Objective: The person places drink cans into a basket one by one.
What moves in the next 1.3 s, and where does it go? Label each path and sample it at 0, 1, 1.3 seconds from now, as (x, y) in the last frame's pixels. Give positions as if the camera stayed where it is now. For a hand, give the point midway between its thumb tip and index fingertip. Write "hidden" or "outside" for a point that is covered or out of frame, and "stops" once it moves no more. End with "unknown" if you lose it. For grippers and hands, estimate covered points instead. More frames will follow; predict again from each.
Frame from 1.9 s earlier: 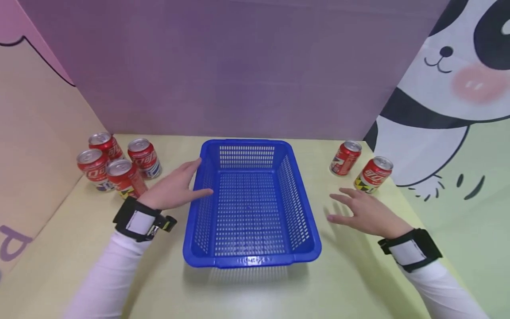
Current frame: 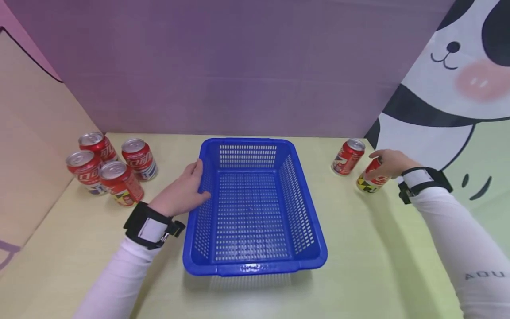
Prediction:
red cola can with yellow band: (373, 175) (367, 161) (325, 143)
right hand: (368, 168) (363, 156) (322, 138)

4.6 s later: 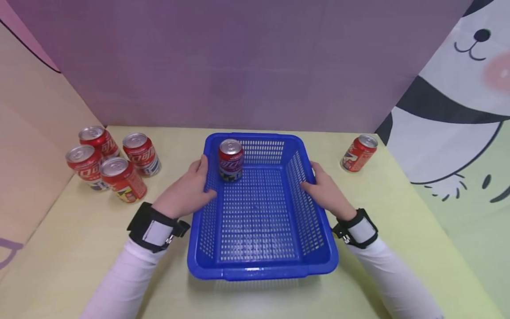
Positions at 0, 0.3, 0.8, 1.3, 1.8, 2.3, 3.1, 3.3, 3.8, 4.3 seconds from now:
red cola can: (124, 179) (124, 179) (124, 179) (124, 179) (132, 183) (131, 182) (131, 184) (129, 185) (137, 153) (219, 149)
left hand: (212, 171) (213, 171) (164, 162) (140, 160) (136, 165) (137, 172) (139, 176) (139, 179) (145, 155) (229, 152)

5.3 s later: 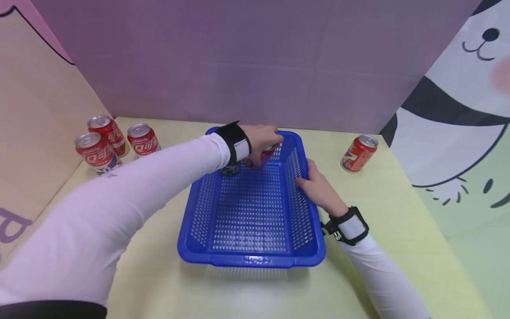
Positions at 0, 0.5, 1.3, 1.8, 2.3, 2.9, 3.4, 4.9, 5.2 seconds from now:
left hand: (269, 156) (262, 159) (221, 120) (193, 152) (205, 159) (210, 164) stops
right hand: (300, 167) (300, 167) (300, 168) (300, 169) (300, 169) (300, 169) (300, 166) (345, 140) (344, 142)

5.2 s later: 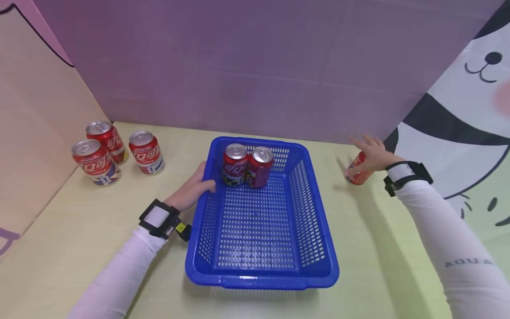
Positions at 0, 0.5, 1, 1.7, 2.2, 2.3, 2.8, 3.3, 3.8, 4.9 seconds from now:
red cola can: (359, 168) (359, 168) (360, 167) (359, 167) (358, 167) (358, 167) (365, 141) (317, 138) (291, 161) (280, 168)
right hand: (349, 154) (349, 158) (352, 163) (355, 167) (356, 167) (355, 167) (362, 144) (315, 140) (288, 162) (277, 167)

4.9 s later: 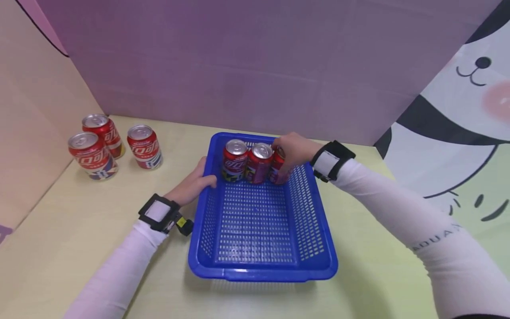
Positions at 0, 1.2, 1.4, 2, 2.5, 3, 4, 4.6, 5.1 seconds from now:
red cola can with white and blue band: (145, 146) (145, 146) (145, 146) (145, 146) (145, 146) (145, 146) (154, 152) stops
left hand: (217, 170) (217, 170) (217, 170) (192, 152) (163, 130) (167, 141) (165, 148) (164, 152) (162, 155)
right hand: (277, 164) (301, 177) stops

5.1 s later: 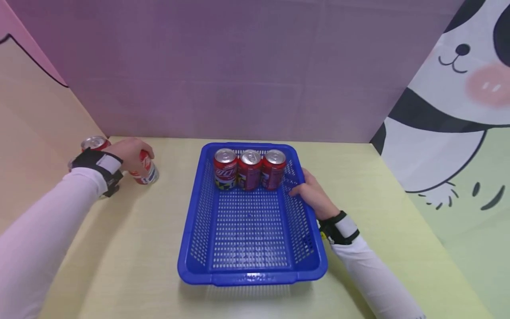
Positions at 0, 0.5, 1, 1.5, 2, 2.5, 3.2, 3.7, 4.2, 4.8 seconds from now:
red cola can with white and blue band: (143, 167) (140, 161) (170, 148) (218, 178) (226, 194) (227, 196) (228, 196) (226, 192) stops
left hand: (153, 168) (149, 163) (179, 155) (223, 181) (230, 202) (230, 205) (235, 202) (219, 181) (130, 162) (113, 169)

